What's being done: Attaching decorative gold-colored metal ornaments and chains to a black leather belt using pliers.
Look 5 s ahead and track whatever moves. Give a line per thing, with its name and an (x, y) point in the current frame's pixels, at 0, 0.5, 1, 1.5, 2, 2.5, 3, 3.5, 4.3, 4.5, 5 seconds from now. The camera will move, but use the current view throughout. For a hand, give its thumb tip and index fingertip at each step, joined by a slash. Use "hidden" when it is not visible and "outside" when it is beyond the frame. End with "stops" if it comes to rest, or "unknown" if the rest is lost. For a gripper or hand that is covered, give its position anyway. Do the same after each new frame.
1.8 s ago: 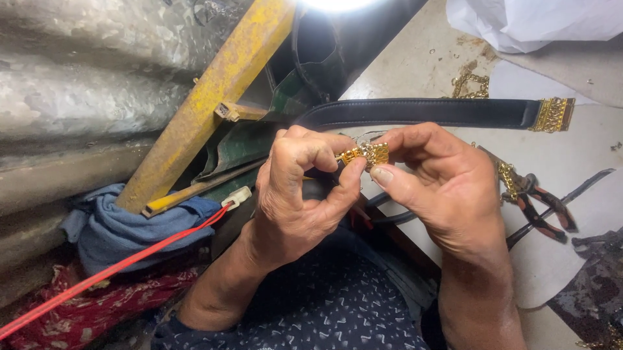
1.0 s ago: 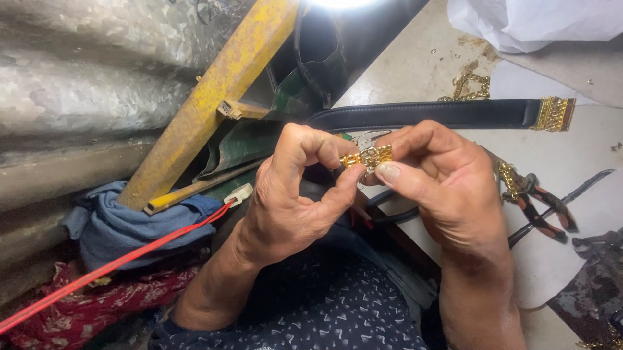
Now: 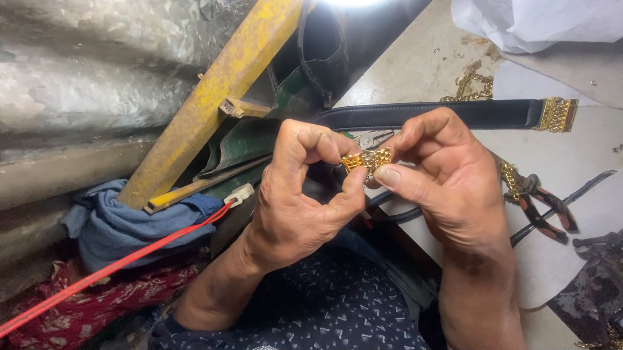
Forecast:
black leather belt with gold chain ornaments: (382, 116) (382, 109) (373, 107) (373, 113) (370, 118) (369, 116) (367, 117) (369, 117) stops
left hand: (362, 173)/(329, 159) (364, 162)/(342, 170) (363, 171)/(339, 155) (357, 170)/(340, 158) (351, 167)/(317, 150) (348, 164)/(314, 152) (353, 167)/(327, 146) (358, 170)/(330, 145) (357, 166)/(339, 145) (351, 166)/(341, 141) (347, 159)/(334, 139)
right hand: (382, 172)/(404, 143) (386, 164)/(406, 136) (383, 159)/(402, 141) (383, 158)/(397, 145) (389, 169)/(381, 153) (374, 176)/(377, 158) (372, 179)/(387, 151) (376, 177)/(396, 154) (369, 175)/(385, 148) (364, 169)/(380, 138) (362, 166)/(370, 123)

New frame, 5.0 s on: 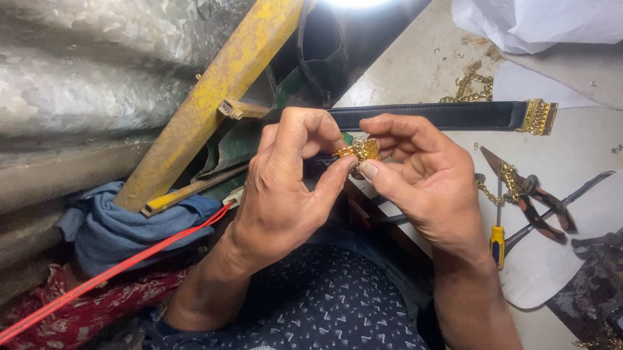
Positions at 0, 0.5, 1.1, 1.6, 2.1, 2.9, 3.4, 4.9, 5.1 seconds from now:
black leather belt with gold chain ornaments: (370, 114) (371, 115) (370, 116) (369, 116) (374, 116) (369, 114) (367, 98) (370, 107) (371, 107)
left hand: (348, 161)/(334, 141) (365, 170)/(356, 161) (356, 180)/(358, 163) (361, 179)/(361, 164) (356, 181)/(367, 167) (362, 168)/(353, 165) (354, 161)/(352, 160) (321, 178)/(321, 177) (336, 179)/(325, 144)
right hand: (362, 168)/(370, 125) (384, 163)/(380, 133) (377, 165)/(388, 138) (382, 167)/(387, 146) (388, 165)/(380, 141) (380, 164)/(388, 138) (373, 164)/(389, 123) (411, 160)/(401, 130) (417, 156)/(405, 127)

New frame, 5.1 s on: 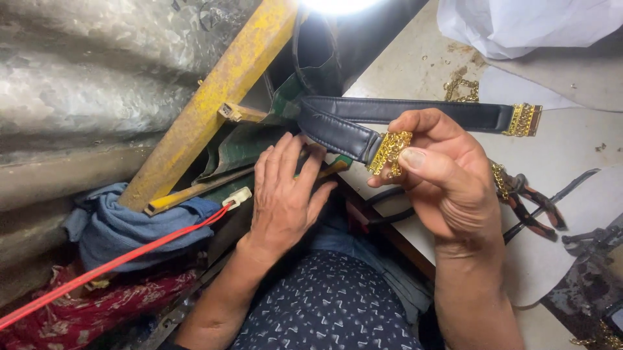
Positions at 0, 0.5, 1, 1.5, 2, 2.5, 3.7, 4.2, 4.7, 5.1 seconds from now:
black leather belt with gold chain ornaments: (362, 110) (363, 109) (369, 109) (366, 110) (367, 110) (367, 111) (363, 112) (363, 114) (361, 117) (375, 150)
pliers with yellow and green handles: (339, 160) (339, 164) (313, 224) (309, 227) (313, 212) (315, 212) (326, 192) (324, 208) (318, 211) (315, 219)
left hand: (332, 182)/(321, 147) (321, 186)/(314, 177) (312, 250)/(324, 244) (309, 257)/(308, 256) (310, 242)/(303, 245) (305, 240)/(324, 238) (309, 208)/(304, 232) (312, 224)/(328, 232) (299, 228)/(290, 247) (293, 235)/(289, 258)
right hand: (406, 155)/(394, 129) (409, 152)/(397, 126) (406, 157)/(397, 128) (396, 164)/(391, 138) (383, 171)/(383, 144) (378, 177)/(371, 154) (384, 159)/(387, 137) (363, 184)/(371, 164) (350, 193)/(360, 152) (354, 211)/(359, 166)

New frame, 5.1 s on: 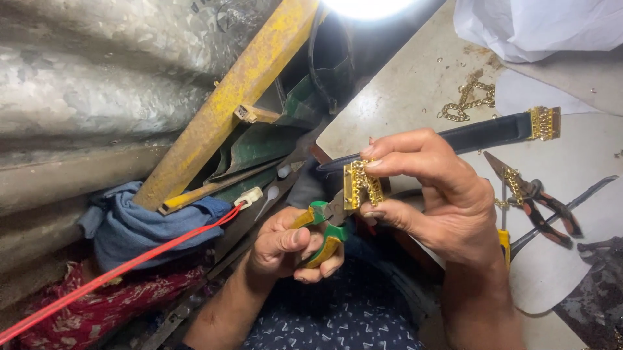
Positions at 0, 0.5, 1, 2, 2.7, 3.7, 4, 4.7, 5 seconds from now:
black leather belt with gold chain ornaments: (389, 152) (389, 155) (359, 147) (376, 142) (377, 137) (374, 135) (374, 132) (395, 133) (395, 130)
pliers with yellow and green handles: (327, 220) (330, 218) (332, 196) (334, 206) (332, 204) (324, 199) (329, 198) (386, 170) (407, 152)
left hand: (305, 235)/(299, 257) (312, 235)/(339, 242) (338, 221)/(342, 226) (326, 230)/(342, 240) (322, 226)/(343, 232) (321, 228)/(331, 230) (328, 225)/(328, 221) (389, 195)/(366, 192) (404, 226)/(399, 215)
right hand: (368, 212)/(374, 168) (370, 221)/(385, 166) (376, 167)/(382, 143) (399, 163)/(392, 166) (398, 168)/(411, 157) (383, 171)/(382, 156) (390, 155)/(386, 152) (464, 145)/(460, 138) (456, 157)/(455, 153)

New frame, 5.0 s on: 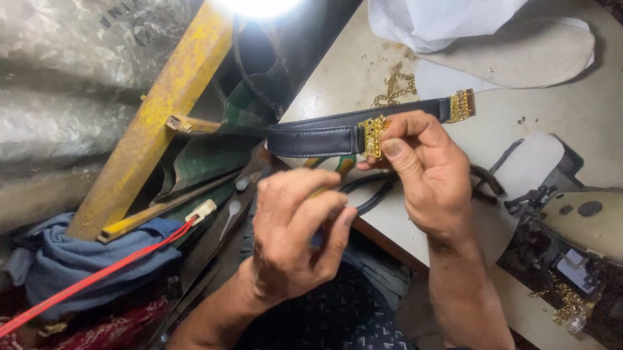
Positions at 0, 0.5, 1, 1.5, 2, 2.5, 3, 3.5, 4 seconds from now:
black leather belt with gold chain ornaments: (331, 124) (341, 123) (346, 121) (340, 121) (336, 123) stops
left hand: (348, 210)/(343, 201) (352, 162)/(351, 149) (339, 171)/(336, 148) (335, 159)/(314, 130) (336, 161)/(311, 140) (328, 161)/(314, 143) (332, 163)/(315, 144) (328, 168)/(304, 142) (332, 166)/(311, 147)
right hand: (387, 141)/(386, 138) (371, 164)/(374, 159) (370, 157)/(375, 139) (365, 161)/(365, 153) (356, 165)/(356, 156) (349, 167)/(348, 159) (352, 174)/(346, 163) (360, 158)/(335, 135) (364, 162)/(369, 167)

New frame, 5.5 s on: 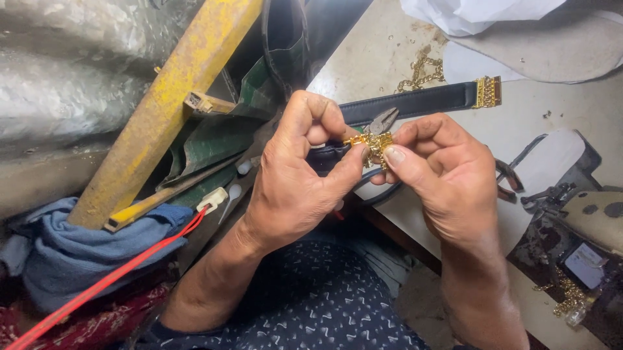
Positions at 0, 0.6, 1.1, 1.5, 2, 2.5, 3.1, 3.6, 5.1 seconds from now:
left hand: (364, 146)/(338, 134) (360, 148)/(337, 134) (360, 147)/(338, 131) (359, 141)/(332, 128) (359, 145)/(335, 130) (362, 148)/(343, 136) (366, 146)/(352, 142) (364, 153)/(342, 133) (364, 157)/(337, 135)
right hand: (389, 151)/(396, 141) (395, 144)/(401, 139) (392, 147)/(404, 137) (387, 147)/(401, 137) (381, 150)/(400, 135) (384, 149)/(426, 137) (389, 149)/(414, 131) (391, 156)/(402, 143) (385, 159)/(396, 147)

